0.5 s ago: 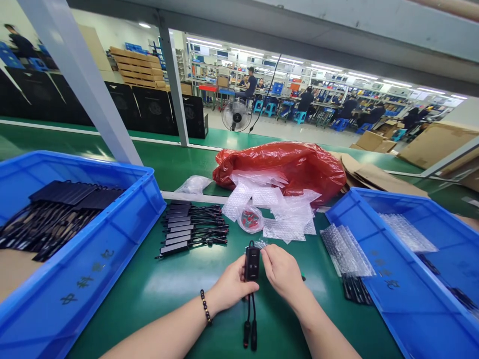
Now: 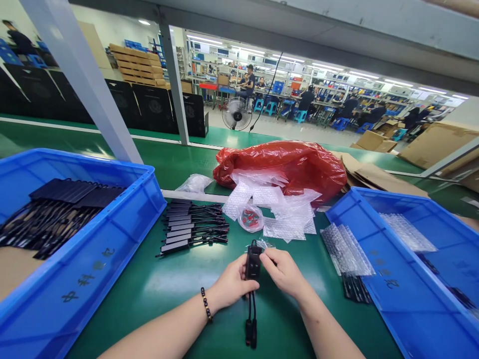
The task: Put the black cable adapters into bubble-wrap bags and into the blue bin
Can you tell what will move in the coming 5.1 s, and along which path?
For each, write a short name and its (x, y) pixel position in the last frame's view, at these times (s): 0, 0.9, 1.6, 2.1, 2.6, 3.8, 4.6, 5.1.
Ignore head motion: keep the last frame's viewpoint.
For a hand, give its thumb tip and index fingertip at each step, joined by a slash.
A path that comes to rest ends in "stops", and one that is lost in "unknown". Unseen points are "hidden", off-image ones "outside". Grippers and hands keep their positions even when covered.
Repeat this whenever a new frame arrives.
black cable adapter: (253, 269) (248, 261) (259, 276) (251, 265) (256, 266) (258, 269) (249, 272) (319, 265)
bubble-wrap bag: (277, 230) (278, 229) (276, 234) (256, 241) (261, 237) (263, 258) (251, 261) (316, 249)
green utility knife: (311, 269) (322, 260) (284, 269) (277, 261) (282, 260) hidden hidden hidden
left hand: (259, 287)/(258, 264) (255, 274)/(252, 257) (259, 299)/(268, 270) (257, 275)/(255, 248) (262, 281)/(256, 251) (257, 279)/(264, 260) (260, 275)/(260, 267) (263, 281)/(261, 276)
right hand: (263, 253)/(271, 268) (296, 239)/(288, 229) (284, 232)/(285, 244) (262, 257)/(269, 269) (265, 260)/(272, 268) (263, 268)/(267, 280) (254, 258)/(257, 264) (320, 240)/(321, 247)

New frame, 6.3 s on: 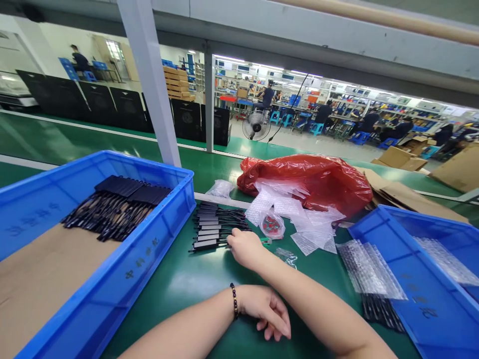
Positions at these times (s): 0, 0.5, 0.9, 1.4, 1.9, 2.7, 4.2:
black cable adapter: (208, 246) (209, 247) (243, 239) (272, 252) (275, 255) (283, 274) (275, 262)
green utility knife: (264, 241) (259, 239) (288, 272) (290, 278) (305, 282) (333, 289) hidden
left hand: (291, 332)/(288, 339) (288, 338)/(288, 338) (292, 317)/(287, 325) (281, 269)/(278, 263) (286, 273)/(279, 260) (285, 294)/(286, 270) (283, 276)/(275, 257)
right hand: (234, 245)/(233, 244) (229, 244)/(228, 243) (260, 247)/(263, 252) (278, 280)/(283, 288) (278, 284)/(282, 293) (293, 258)/(293, 268) (304, 248)/(304, 248)

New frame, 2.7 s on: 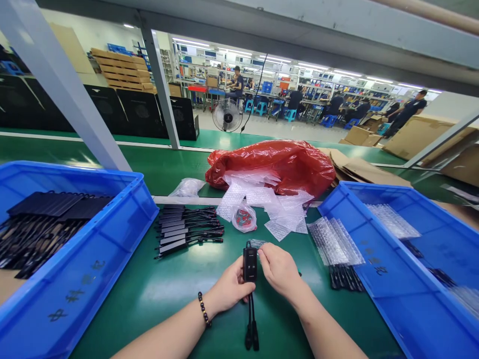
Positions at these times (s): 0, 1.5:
black cable adapter: (250, 269) (241, 259)
left hand: (254, 289)/(257, 263) (250, 272)/(245, 252)
right hand: (261, 251)/(263, 260) (275, 236)/(276, 236)

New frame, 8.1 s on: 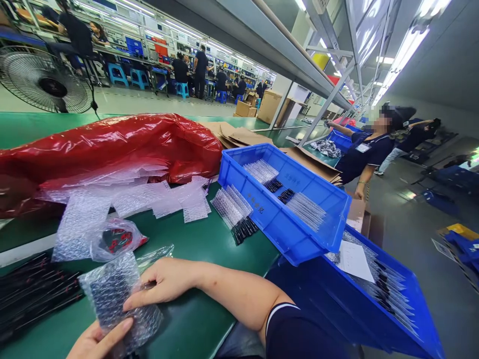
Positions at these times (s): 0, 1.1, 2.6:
black cable adapter: (123, 314) outside (218, 240)
bubble-wrap bag: (120, 299) (126, 336) (214, 226)
right hand: (127, 313)/(133, 309) (124, 289)/(150, 289) (211, 222)/(217, 227)

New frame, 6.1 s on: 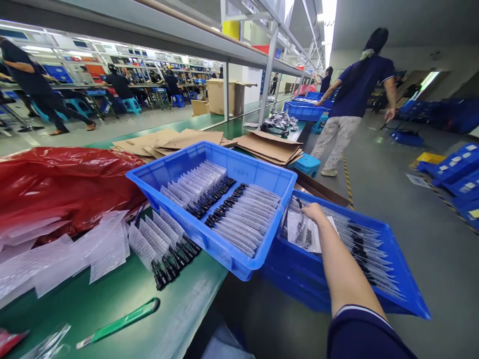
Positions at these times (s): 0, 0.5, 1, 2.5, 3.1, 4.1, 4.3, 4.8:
black adapter in bubble-wrap bag: (301, 228) outside outside outside outside (310, 233) (304, 231) (295, 233)
right hand: (303, 211)/(305, 214) (305, 331)/(301, 335) (206, 320)/(212, 311) outside outside (311, 218)/(312, 216) (300, 213)/(302, 216) (292, 224)/(294, 225)

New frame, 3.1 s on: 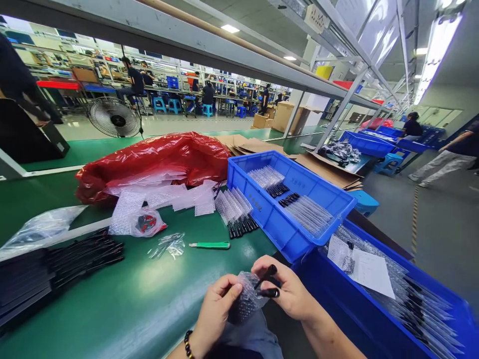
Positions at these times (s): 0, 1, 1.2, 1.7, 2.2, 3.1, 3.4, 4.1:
black adapter in bubble-wrap bag: (247, 296) (357, 257) (348, 254) (338, 253) hidden hidden hidden hidden
right hand: (262, 286)/(254, 277) (361, 243)/(363, 243) (349, 236)/(350, 240) (336, 243)/(339, 245) unknown

